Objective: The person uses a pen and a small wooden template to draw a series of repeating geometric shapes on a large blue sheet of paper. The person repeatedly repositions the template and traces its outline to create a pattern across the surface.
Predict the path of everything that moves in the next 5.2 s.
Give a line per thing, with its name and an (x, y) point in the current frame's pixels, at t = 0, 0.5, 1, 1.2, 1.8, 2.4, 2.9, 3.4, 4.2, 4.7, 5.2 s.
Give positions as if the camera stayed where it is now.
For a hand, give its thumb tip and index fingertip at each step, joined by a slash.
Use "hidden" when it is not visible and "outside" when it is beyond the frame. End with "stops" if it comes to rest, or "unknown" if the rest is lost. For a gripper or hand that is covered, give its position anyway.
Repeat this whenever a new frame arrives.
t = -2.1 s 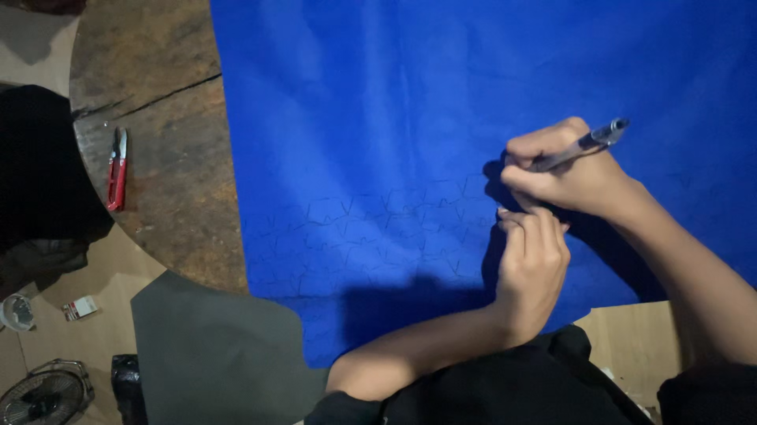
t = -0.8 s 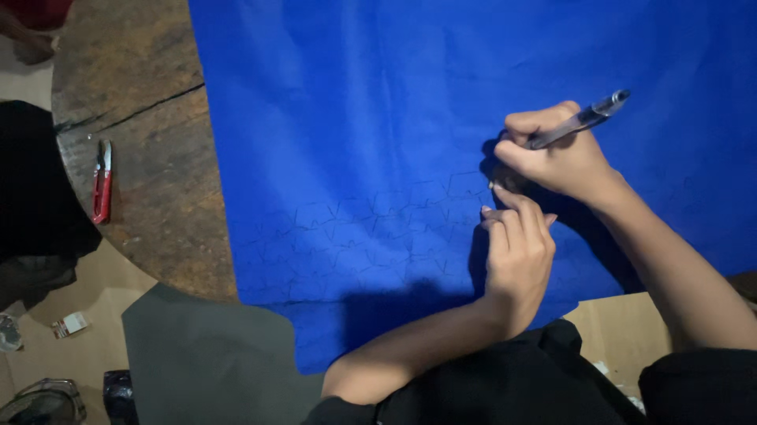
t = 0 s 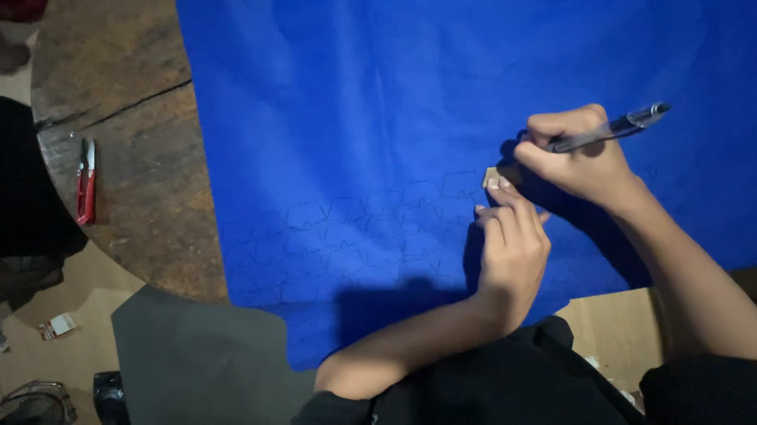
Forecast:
clear and black pen: (596, 135) (605, 138) (592, 145) (596, 148) (611, 164) (595, 192) (611, 186) (591, 206) (609, 197) (589, 205) (587, 209)
left hand: (546, 209)/(503, 180) (462, 203)/(495, 178) (489, 206)/(499, 180) (490, 203)/(498, 180) (487, 201)/(497, 188) (490, 184)/(489, 186) (494, 187)/(496, 180) (503, 182)/(504, 183) (504, 178)/(510, 179) (501, 183)/(508, 178) (499, 183)/(510, 178)
right hand: (527, 144)/(560, 156) (523, 138)/(560, 159) (509, 145)/(543, 167) (523, 150)/(561, 163) (529, 153)/(571, 174) (527, 156)/(541, 173) (531, 158)/(551, 176) (513, 178)/(543, 202) (535, 162)/(574, 196) (513, 174)/(555, 203) (515, 170)/(555, 203)

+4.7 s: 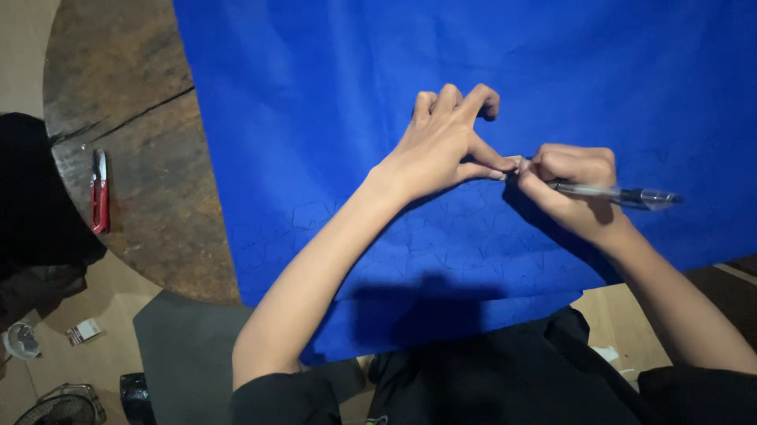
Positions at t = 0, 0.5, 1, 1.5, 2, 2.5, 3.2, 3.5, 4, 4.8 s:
clear and black pen: (600, 192) (598, 196) (599, 191) (599, 190) (578, 186) (581, 193) (604, 168) (577, 176) (614, 176) (629, 174)
small wooden template: (510, 165) (511, 164) (509, 164) (510, 162) (506, 161) (507, 163) (523, 146) (501, 140) (529, 162) (532, 164)
large blue sheet: (493, 113) (493, 113) (493, 113) (493, 113) (493, 113) (493, 113) (493, 113) (493, 113) (524, 117) (503, 117)
left hand: (508, 173)/(515, 168) (506, 174)/(517, 168) (507, 173)/(517, 167) (506, 171)/(520, 164) (500, 166)/(510, 163) (502, 168)/(513, 166) (485, 144)/(531, 132) (499, 218)/(462, 121) (474, 234)/(448, 133) (567, 218)/(550, 173)
right hand: (520, 164)/(564, 192) (522, 159)/(564, 191) (521, 156)/(563, 190) (526, 155)/(565, 190) (504, 164)/(537, 189) (508, 169)/(536, 192) (530, 137)/(543, 131) (512, 156)/(513, 148) (547, 173)/(541, 163) (556, 176)/(546, 159)

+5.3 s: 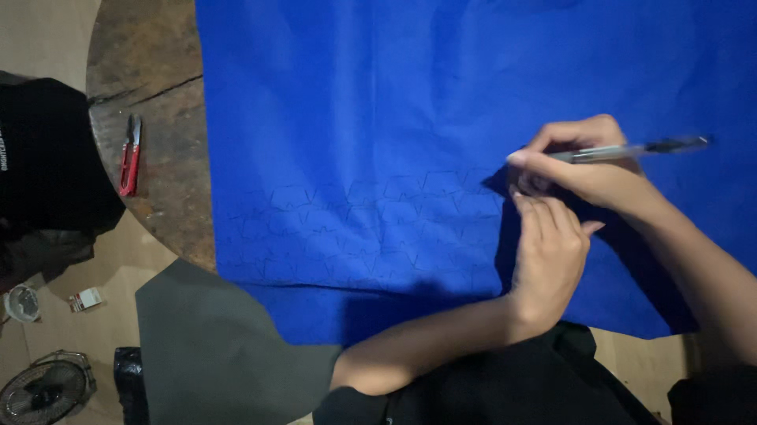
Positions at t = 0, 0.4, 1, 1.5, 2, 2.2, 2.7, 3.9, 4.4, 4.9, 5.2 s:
clear and black pen: (615, 151) (581, 152) (575, 148) (587, 138) (610, 135) (601, 135) (640, 139) (635, 173) (626, 199) (645, 190) (646, 185)
left hand: (600, 223)/(537, 192) (583, 226)/(543, 200) (574, 222)/(542, 211) (572, 218)/(535, 198) (574, 221)/(532, 192) (559, 219)/(530, 194) (502, 183)/(497, 192) (518, 172)/(502, 181) (524, 177)/(516, 182) (516, 182)/(523, 184) (512, 171)/(508, 181)
right hand: (512, 160)/(520, 171) (509, 162)/(555, 178) (493, 161)/(527, 176) (510, 147)/(543, 162) (527, 147)/(564, 162) (524, 147)/(556, 161) (555, 135)/(599, 156) (554, 161)/(597, 178) (541, 180)/(588, 201) (559, 168)/(599, 195) (563, 160)/(607, 193)

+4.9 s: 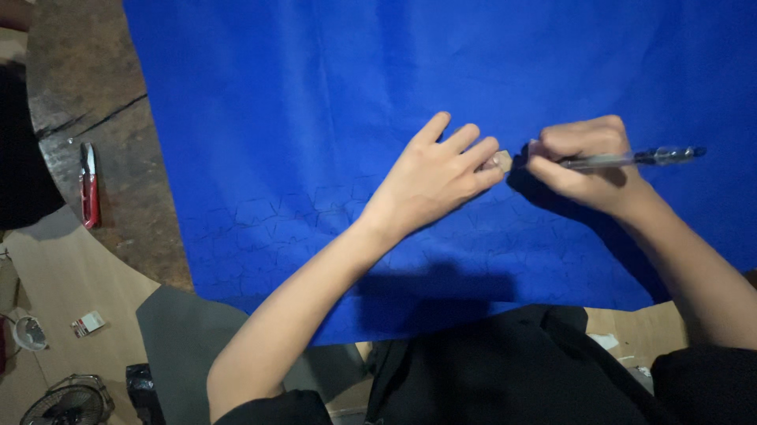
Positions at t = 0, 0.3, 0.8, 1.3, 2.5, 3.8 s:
clear and black pen: (615, 161) (615, 156) (592, 181) (596, 174) (564, 184) (581, 144)
small wooden template: (498, 162) (498, 162) (494, 163) (493, 161) (490, 161) (501, 118)
left hand: (488, 166)/(495, 167) (483, 155)/(480, 165) (485, 156)/(479, 163) (496, 150)/(485, 165) (491, 162)/(497, 159) (461, 210)/(453, 123)
right hand: (529, 147)/(570, 170) (532, 139)/(578, 168) (507, 161)/(546, 186) (511, 147)/(556, 180) (487, 163)/(525, 187) (514, 130)/(511, 114)

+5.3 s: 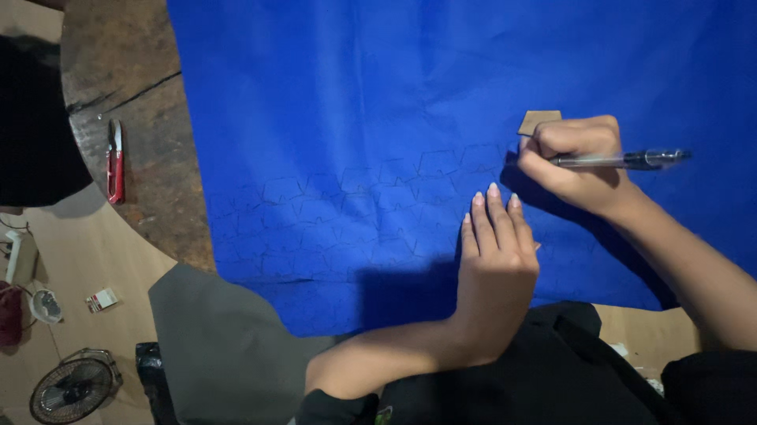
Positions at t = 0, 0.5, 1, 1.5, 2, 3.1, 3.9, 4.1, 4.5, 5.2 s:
clear and black pen: (606, 161) (603, 158) (625, 142) (662, 159) (670, 156) (676, 126) (593, 164) (586, 167) (593, 173) (645, 119)
small wooden template: (539, 123) (539, 123) (526, 129) (553, 151) (559, 150) (559, 152) (503, 159) stops
large blue sheet: (479, 107) (479, 107) (479, 107) (479, 107) (479, 107) (479, 107) (450, 117) (462, 111) stops
left hand: (532, 241)/(513, 197) (531, 228)/(512, 195) (526, 248)/(499, 203) (595, 239)/(566, 177) (615, 219)/(578, 160) (585, 207)/(567, 171) (542, 223)/(520, 177) (549, 226)/(517, 178) (560, 224)/(521, 173) (562, 211)/(519, 169)
right hand: (520, 137)/(560, 172) (515, 141)/(562, 168) (543, 152)/(542, 134) (580, 166)/(569, 149) (586, 166)/(574, 147) (578, 104)/(572, 128) (513, 153)/(505, 139) (514, 157)/(504, 147) (516, 164)/(510, 152) (547, 107)/(528, 134)

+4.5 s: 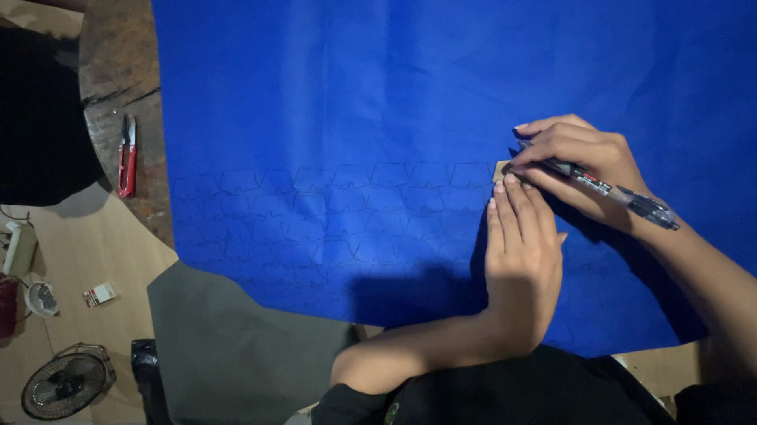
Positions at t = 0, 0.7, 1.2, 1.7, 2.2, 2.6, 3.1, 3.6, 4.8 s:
clear and black pen: (595, 187) (647, 136) (597, 145) (589, 140) (584, 146) (595, 133) (570, 130) (560, 134) (553, 103)
left hand: (561, 235)/(524, 183) (564, 222)/(522, 180) (559, 221)/(515, 186) (545, 219)/(506, 181) (546, 223)/(510, 185) (552, 216)/(519, 181) (560, 221)/(524, 192) (561, 224)/(525, 197) (551, 210)/(517, 185)
right hand: (519, 175)/(513, 163) (552, 120)/(532, 145) (504, 122)/(510, 157) (500, 116)/(503, 152) (496, 135)/(495, 138) (506, 124)/(516, 132) (495, 146)/(530, 161) (490, 153)/(527, 164) (485, 129)/(517, 135)

